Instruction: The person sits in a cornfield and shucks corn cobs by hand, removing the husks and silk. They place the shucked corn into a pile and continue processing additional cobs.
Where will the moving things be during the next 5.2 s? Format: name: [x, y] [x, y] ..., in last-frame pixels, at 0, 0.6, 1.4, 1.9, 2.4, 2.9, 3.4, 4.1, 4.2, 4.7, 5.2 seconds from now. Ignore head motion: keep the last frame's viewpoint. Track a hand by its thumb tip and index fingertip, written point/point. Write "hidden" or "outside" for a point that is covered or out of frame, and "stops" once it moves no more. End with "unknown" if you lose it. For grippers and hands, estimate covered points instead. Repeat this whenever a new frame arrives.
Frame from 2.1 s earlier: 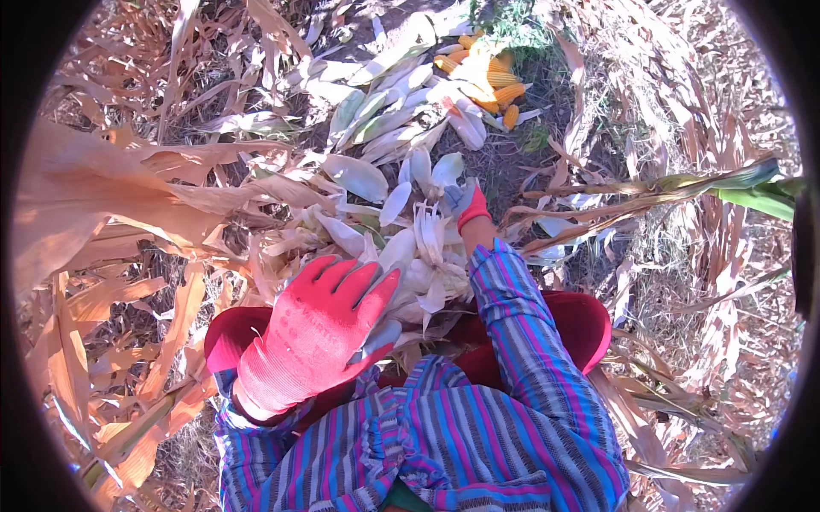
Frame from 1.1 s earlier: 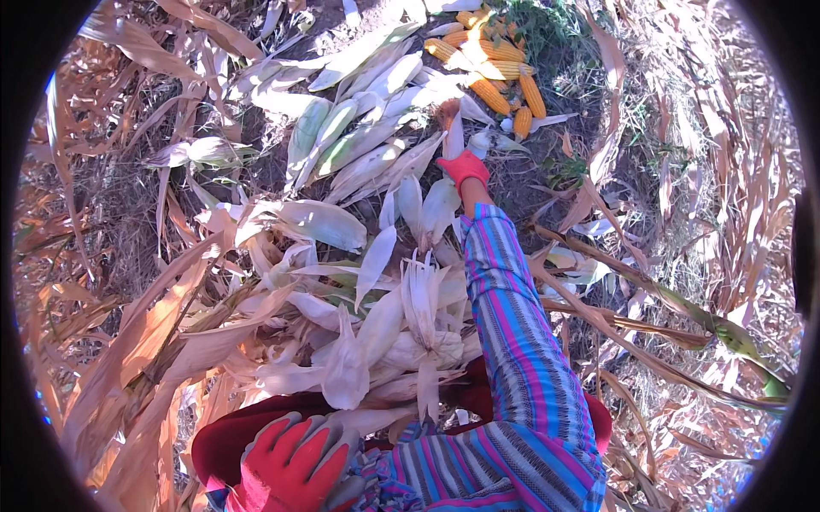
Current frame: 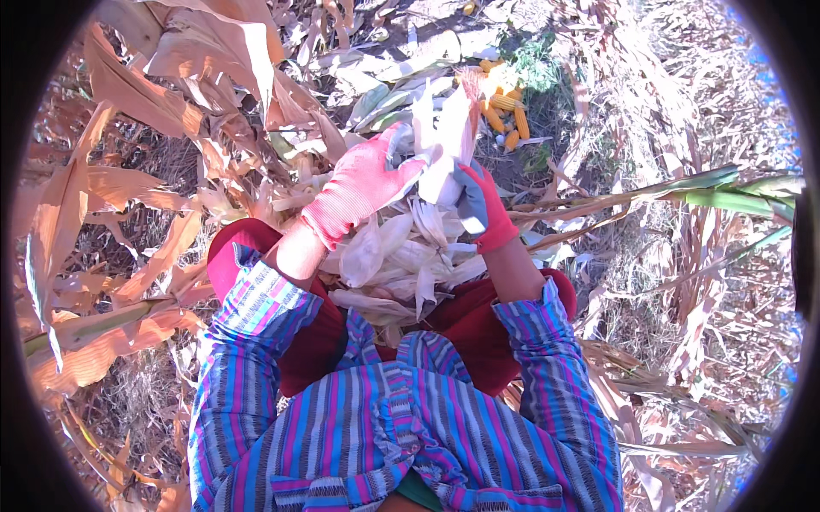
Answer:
yellow corn ear with reddish silk: [452, 143] [439, 153] [422, 141] [385, 144] [402, 143] [450, 171] [449, 177] [443, 194] [438, 196] [406, 164] [423, 161]
left hand: [420, 162]/[399, 124] [452, 195]/[456, 183] [424, 174]/[427, 159] [389, 130]/[401, 129] [414, 151]/[413, 144] [432, 214]/[413, 156] [404, 197]/[419, 142] [437, 184]/[459, 191] [432, 173]/[450, 190] [417, 163]/[410, 152] [427, 156]/[419, 148]
right hand: [456, 163]/[444, 151] [440, 215]/[456, 174] [428, 198]/[439, 165] [478, 161]/[458, 145] [503, 163]/[473, 155] [455, 161]/[466, 145] [499, 161]/[472, 153] [512, 156]/[508, 189] [513, 158]/[513, 190] [449, 193]/[468, 154] [410, 210]/[422, 173]

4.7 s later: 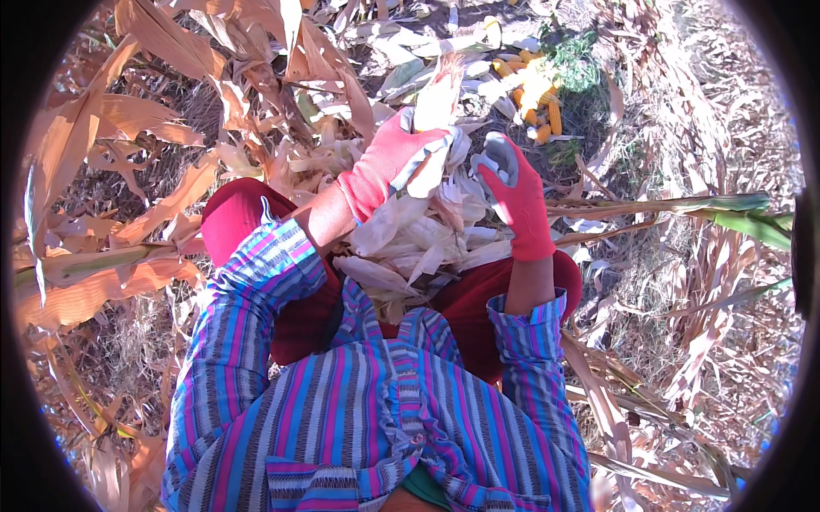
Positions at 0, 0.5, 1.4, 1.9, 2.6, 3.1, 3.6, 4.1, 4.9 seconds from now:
yellow corn ear with reddish silk: [433, 132] [454, 131] [435, 158] [453, 160] [519, 157] [603, 189] [526, 157] [446, 143] [435, 130]
left hand: [445, 134]/[438, 123] [456, 128]/[448, 120] [428, 89]/[457, 120] [430, 95]/[454, 111] [406, 66]/[419, 94] [427, 115]/[429, 147] [454, 145]/[467, 180] [456, 125]/[467, 134] [444, 125]/[431, 87]
right hand: [474, 170]/[498, 133] [431, 182]/[449, 147] [426, 222]/[433, 167] [446, 190]/[451, 153] [532, 153]/[507, 141] [634, 187]/[610, 170] [496, 170]/[529, 131] [508, 153]/[535, 122] [423, 192]/[447, 156]

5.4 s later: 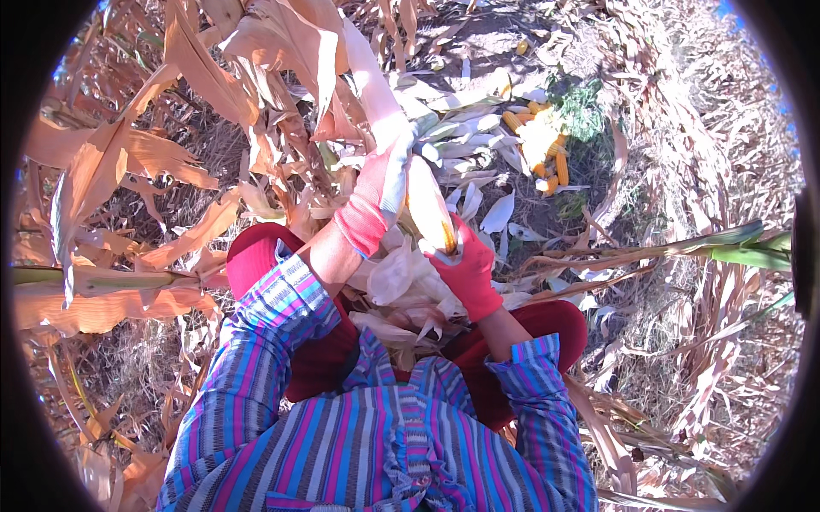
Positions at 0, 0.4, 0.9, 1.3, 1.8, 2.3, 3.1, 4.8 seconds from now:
yellow corn ear with reddish silk: [429, 202] [430, 209] [419, 213] [423, 222] [429, 246] [423, 241] [440, 270] [463, 240]
left hand: [407, 132]/[423, 146] [449, 159]/[445, 155] [412, 142]/[435, 145] [450, 177]/[434, 174] [474, 226]/[469, 205] [455, 205]/[453, 197] [478, 248]/[486, 234] [466, 201]/[465, 200]
right hand: [425, 251]/[453, 214] [409, 260]/[430, 226] [515, 203]/[483, 205] [416, 249]/[426, 221] [542, 197]/[509, 208] [469, 226]/[490, 183] [541, 209]/[534, 245] [457, 249]/[457, 226]

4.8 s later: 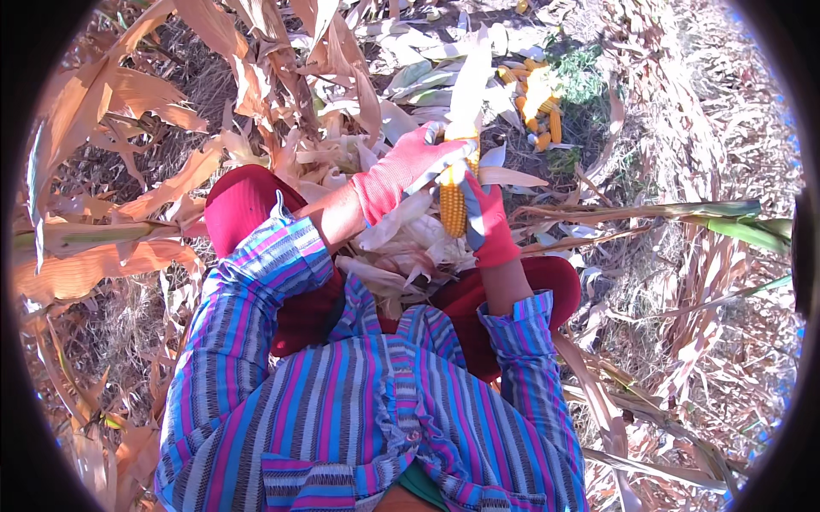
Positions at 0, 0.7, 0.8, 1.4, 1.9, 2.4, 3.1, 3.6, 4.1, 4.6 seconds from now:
yellow corn ear with reddish silk: [457, 183] [433, 188] [434, 212] [458, 201] [462, 219] [489, 224] [432, 139] [459, 186] [504, 174] [524, 139]
left hand: [463, 143]/[461, 143] [461, 150]/[469, 147] [463, 180]/[476, 180] [473, 219]/[470, 163] [481, 218]/[480, 217] [509, 218]/[515, 217] [432, 113]/[443, 118] [450, 62]/[457, 72] [478, 116]/[487, 109] [438, 121]/[450, 97]
right hand: [451, 191]/[452, 168] [495, 172]/[493, 139] [517, 167]/[488, 140] [547, 153]/[516, 142] [587, 166]/[559, 177] [585, 159]/[583, 183] [484, 154]/[454, 143] [467, 169]/[451, 174] [519, 161]/[498, 161] [436, 181]/[423, 177]

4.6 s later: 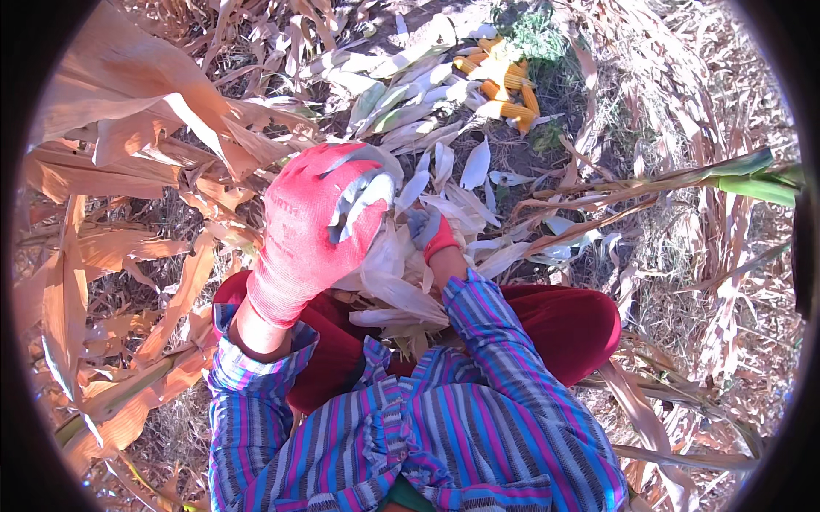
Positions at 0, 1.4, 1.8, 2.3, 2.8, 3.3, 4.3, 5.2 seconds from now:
corn ear in pale greenish husk: [433, 137] [423, 90] [347, 127] [403, 255] [355, 275] [371, 267] [463, 237] [483, 225]
left hand: [372, 198]/[375, 165] [376, 218]/[375, 168] [379, 195]/[369, 143] [435, 226]/[440, 177] [436, 171]/[434, 158] [398, 144]/[406, 149] [397, 157]/[419, 158] [441, 233]/[438, 197]
right hand: [426, 202]/[411, 203] [411, 145]/[407, 152] [447, 143]/[442, 155] [523, 194]/[494, 211] [437, 224]/[431, 203] [432, 238]/[438, 208] [503, 172]/[473, 164] [510, 174]/[469, 178]

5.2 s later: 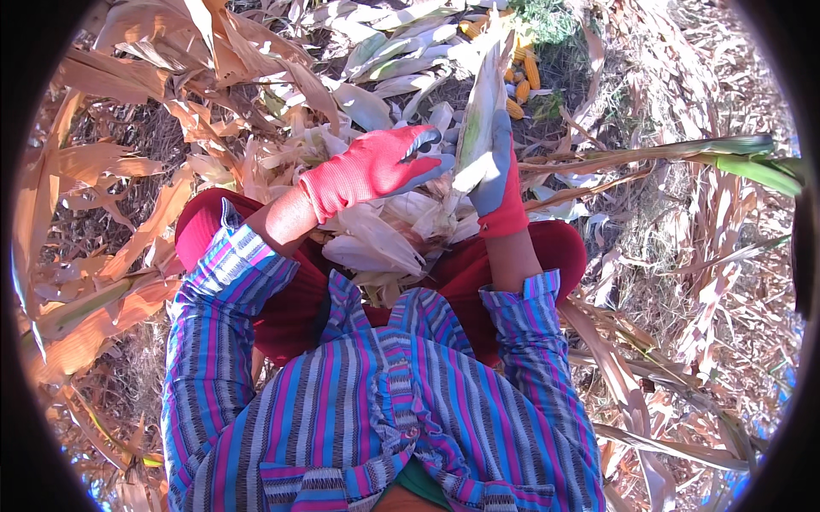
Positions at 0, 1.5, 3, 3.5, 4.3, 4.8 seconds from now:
corn ear in pale greenish husk: [483, 122] [416, 125] [392, 94] [416, 89] [429, 153] [425, 230]
left hand: [431, 168]/[432, 134] [404, 88]/[428, 97] [396, 67]/[404, 71] [421, 74]/[436, 79] [453, 134]/[455, 133] [462, 236]/[445, 211]
right hand: [510, 118]/[467, 119] [441, 131]/[445, 107] [439, 210]/[436, 190] [413, 163]/[392, 156] [373, 203]/[379, 220] [360, 238]/[364, 242]

